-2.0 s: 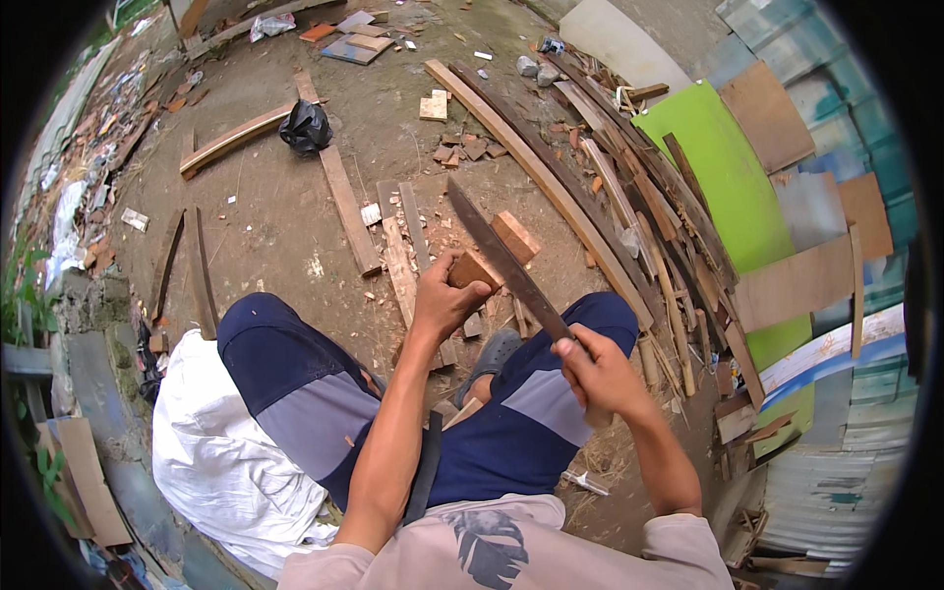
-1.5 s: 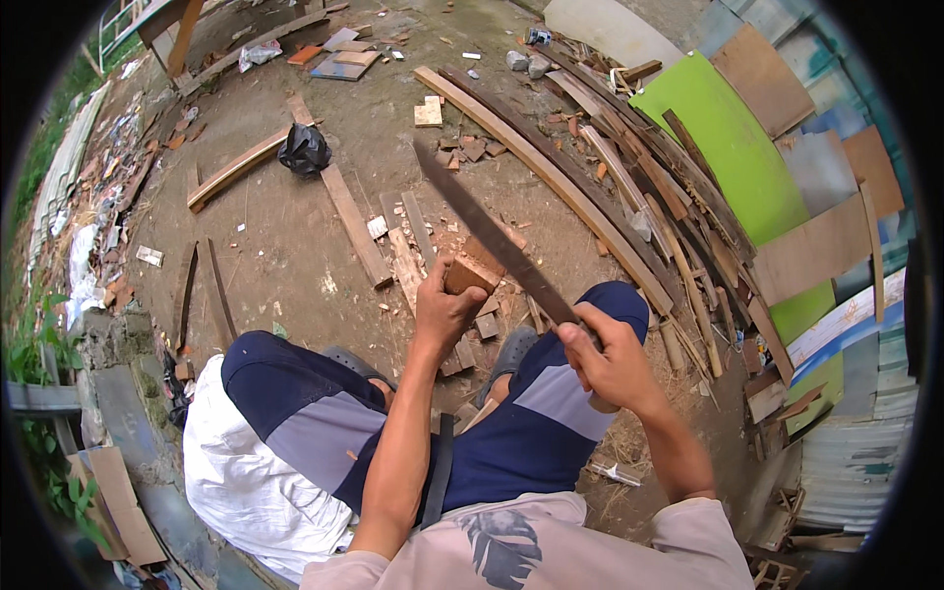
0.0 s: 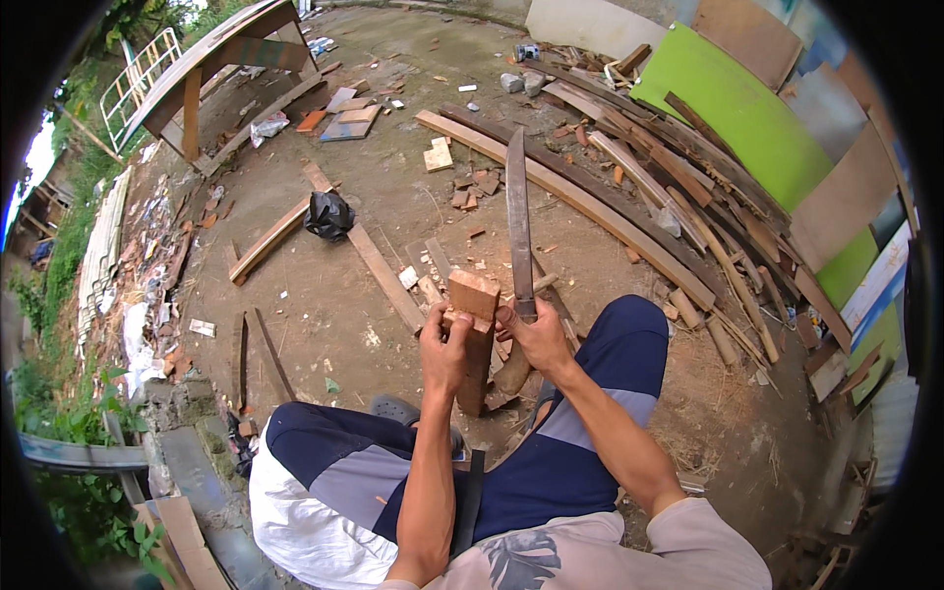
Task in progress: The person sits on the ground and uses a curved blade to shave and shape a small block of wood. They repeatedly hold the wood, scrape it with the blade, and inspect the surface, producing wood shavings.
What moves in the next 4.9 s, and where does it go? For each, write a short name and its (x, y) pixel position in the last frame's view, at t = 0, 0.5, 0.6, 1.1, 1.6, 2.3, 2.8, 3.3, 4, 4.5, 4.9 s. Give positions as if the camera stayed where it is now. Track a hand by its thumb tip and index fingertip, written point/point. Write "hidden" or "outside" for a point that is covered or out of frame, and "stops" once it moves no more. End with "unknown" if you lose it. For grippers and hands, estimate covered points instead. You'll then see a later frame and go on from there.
reddish-brown wooden plank: (475, 336) (447, 335) (450, 326) (454, 331) (451, 337) (496, 315) (510, 322) (320, 335) (441, 316) (455, 258) (439, 341)
machete with wooden handle: (521, 251) (454, 244) (461, 238) (469, 236) (457, 237) (554, 252) (600, 226) (590, 260) (536, 262) (575, 276) (600, 308)
left hand: (462, 313)/(456, 301) (408, 282)/(398, 277) (441, 296)/(412, 281) (445, 301)/(436, 292) (437, 311)/(434, 306) (415, 380)/(438, 401) (433, 332)/(452, 331) (324, 315)/(277, 328) (460, 342)/(428, 287) (465, 284)/(440, 246) (439, 358)/(425, 329)
right hand: (495, 311)/(503, 315) (441, 331)/(464, 308) (439, 327)/(463, 307) (441, 319)/(463, 307) (438, 330)/(450, 300) (518, 295)/(528, 273) (577, 308)/(577, 286) (571, 295)/(578, 296) (525, 302)/(530, 312) (567, 286)/(575, 302) (611, 337)/(625, 339)

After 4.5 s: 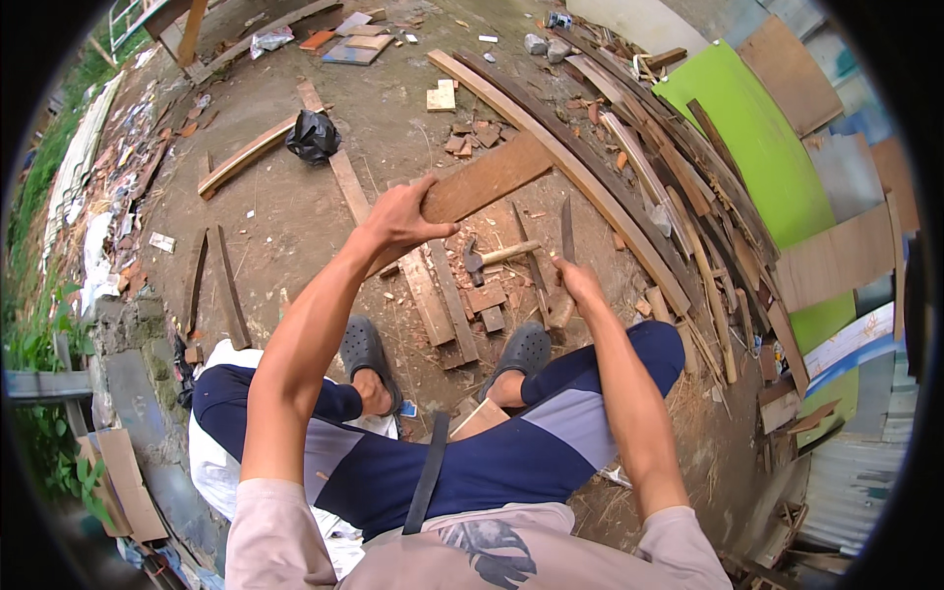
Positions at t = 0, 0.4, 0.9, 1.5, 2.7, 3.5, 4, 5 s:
reddish-brown wooden plank: (445, 204) (407, 288) (388, 311) (381, 317) (391, 303) (406, 302) (415, 301) (413, 296)
machete with wooden handle: (568, 251) (581, 290) (571, 278) (562, 281) stops
hand saw with wooden handle: (533, 268) (533, 268) (533, 268) (526, 260) (562, 213) (618, 223) (557, 214) (490, 256)
left hand: (451, 234)/(432, 188) (405, 306)/(394, 273) (400, 324)/(392, 291) (431, 322)/(404, 288) (437, 298)/(417, 270) unknown
right hand: (554, 259)/(558, 276) (582, 320)/(596, 325) (575, 315)/(590, 313) (541, 322)/(557, 327) (563, 263)/(566, 277) (566, 285)/(581, 295) (548, 275)/(565, 281) (523, 325)/(520, 330)

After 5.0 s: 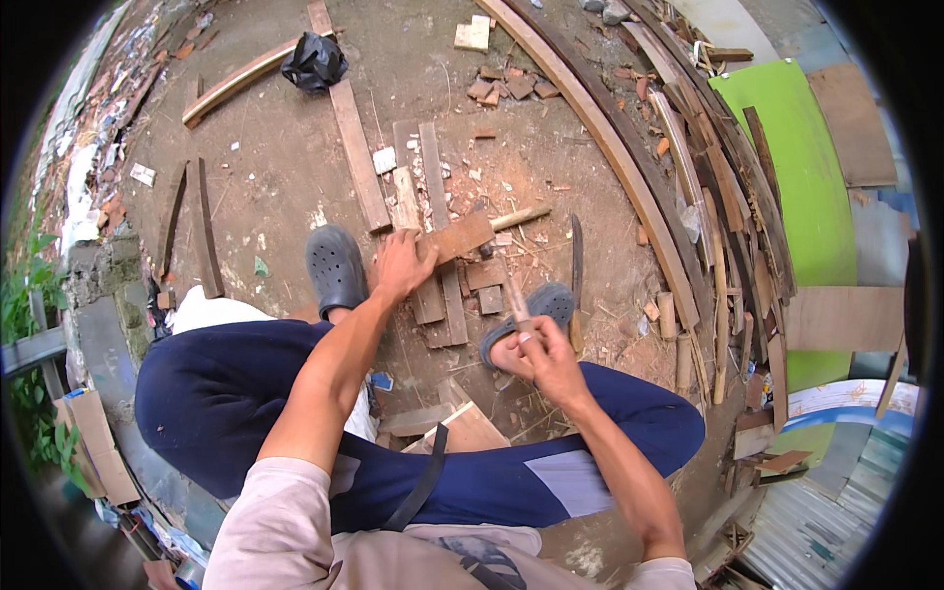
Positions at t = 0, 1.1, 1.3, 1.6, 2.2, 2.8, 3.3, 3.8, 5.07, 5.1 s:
hand saw with wooden handle: (510, 288) (468, 265) (470, 266) (471, 265) (464, 259) (464, 257) (465, 262) (467, 262) (479, 295) (475, 288)
left hand: (436, 251)/(415, 230) (456, 248)/(440, 226) (457, 246)/(439, 226) (455, 246)/(437, 225) (454, 248)/(436, 229) (453, 248)/(436, 229) (454, 249)/(438, 231) (454, 246)/(440, 232) stops
right hand: (526, 330)/(521, 333) (496, 328)/(502, 341) (495, 321)/(504, 339) (496, 324)/(506, 344) (486, 314)/(496, 334) (485, 312)/(497, 333) (487, 317)/(497, 335) (485, 317)/(494, 334) (499, 344)/(501, 345) (495, 337)/(497, 340)

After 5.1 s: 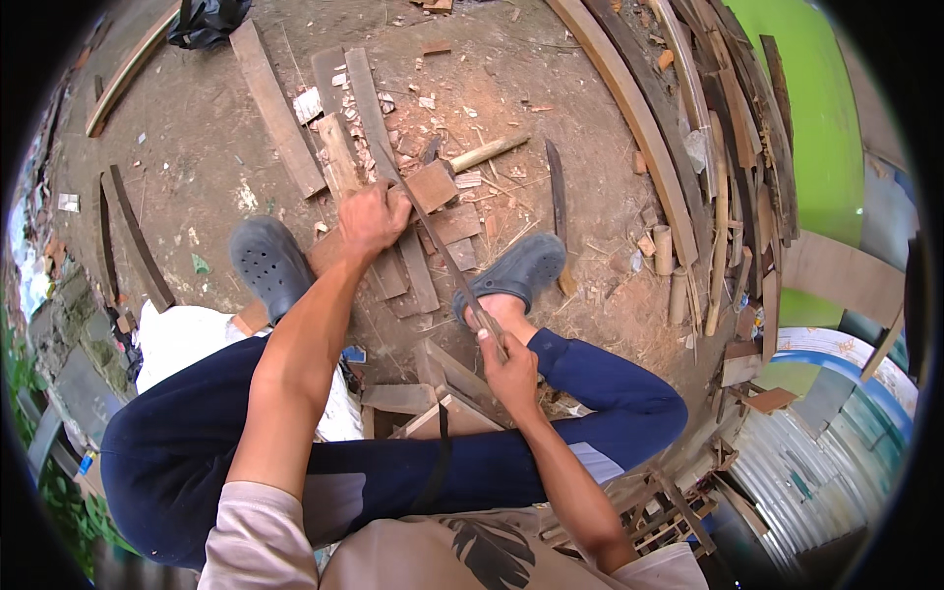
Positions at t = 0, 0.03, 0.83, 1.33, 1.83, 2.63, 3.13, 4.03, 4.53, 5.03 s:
reddish-brown wooden plank: (354, 230) (353, 230) (354, 226) (354, 228) (349, 236) (343, 243) (347, 233) (343, 229) (334, 235) (337, 226)
hand saw with wooden handle: (445, 257) (440, 248) (432, 231) (444, 247) (457, 269) (420, 186) (539, 220) (527, 262) (483, 284) (467, 289)
left hand: (400, 194)/(387, 184) (400, 194)/(387, 183) (399, 190)/(384, 182) (403, 189)/(388, 179) (404, 190)/(389, 182) (408, 184)/(400, 181) (471, 243)/(468, 197) (357, 243)/(359, 179) (361, 241)/(360, 181) (364, 240)/(360, 184)
right hand: (475, 319)/(478, 313) (470, 310)/(474, 306) (467, 302)/(472, 304) (479, 316)/(484, 312) (487, 331)/(497, 347) (459, 248)/(473, 275) (575, 321)/(570, 338) (533, 334)/(537, 318) (511, 355)/(515, 338) (492, 368)/(499, 353)

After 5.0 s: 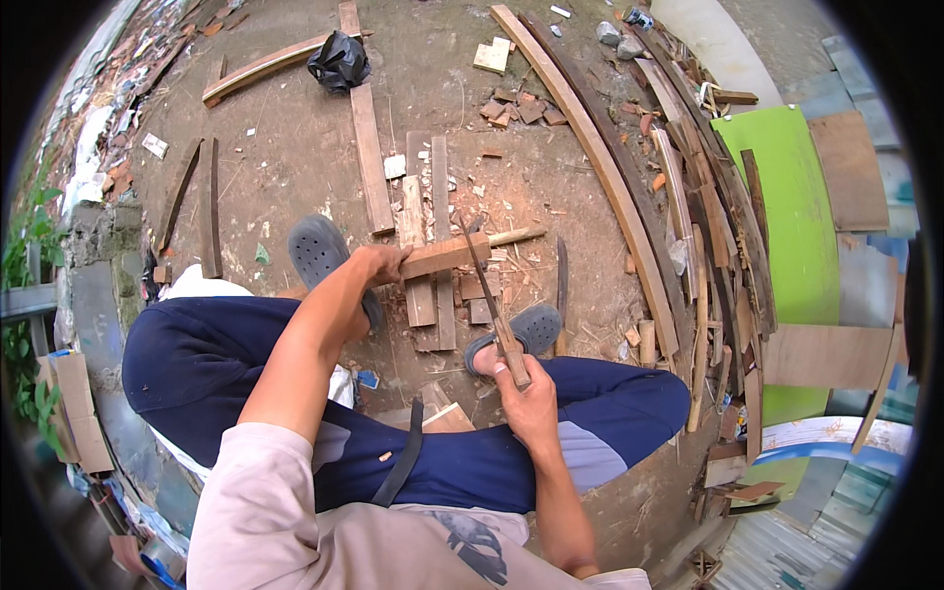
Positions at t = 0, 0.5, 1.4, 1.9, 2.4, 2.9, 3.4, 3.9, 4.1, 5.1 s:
hand saw with wooden handle: (491, 302) (484, 314) (470, 296) (469, 301) (466, 278) (465, 264) (466, 276) (471, 310) (467, 285) (469, 276)
left hand: (403, 287)/(410, 245) (451, 278)/(440, 241) (447, 277)/(434, 244) (445, 276)/(431, 245) (448, 276)/(431, 246) (450, 277)/(434, 249) (448, 278)/(433, 250) (445, 279)/(429, 253) (450, 279)/(433, 253) (432, 269)/(421, 241)
right hand: (500, 364)/(505, 362) (491, 372)/(510, 345) (471, 363)/(489, 323) (469, 362)/(484, 324) (462, 333)/(476, 298) (464, 316)/(477, 287) (472, 329)/(482, 294) (473, 354)/(483, 315) (470, 343)/(481, 304) (454, 357)/(473, 310)

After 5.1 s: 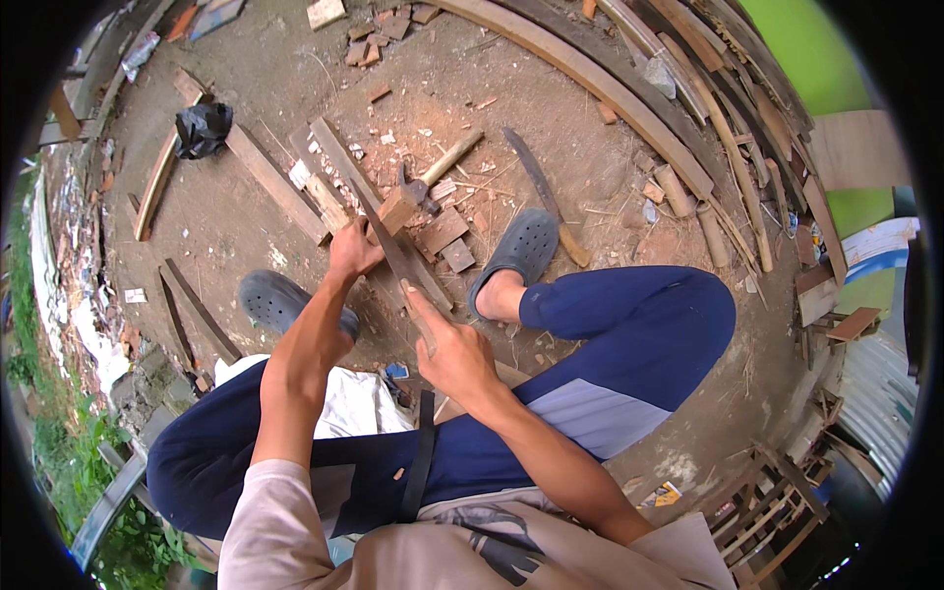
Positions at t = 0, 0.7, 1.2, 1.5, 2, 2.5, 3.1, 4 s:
reddish-brown wooden plank: (336, 260) (357, 263) (358, 265) (355, 264) (363, 264) (364, 258) (366, 255) (358, 258)
hand saw with wooden handle: (392, 254) (405, 255) (411, 264) (401, 255) (398, 247) (391, 233) (388, 216) (392, 225)
left hand: (390, 243)/(368, 221) (419, 232)/(390, 212) (421, 234)/(392, 210) (411, 235)/(387, 210) (425, 229)/(396, 214) (421, 226)/(397, 214) (416, 231)/(394, 212) (404, 233)/(384, 217)
right hand: (423, 344)/(415, 287) (433, 303)/(417, 256) (440, 323)/(427, 272) (430, 318)/(420, 271) (439, 307)/(427, 261) (430, 287)/(417, 244) (420, 265)/(409, 220) (422, 276)/(410, 232)

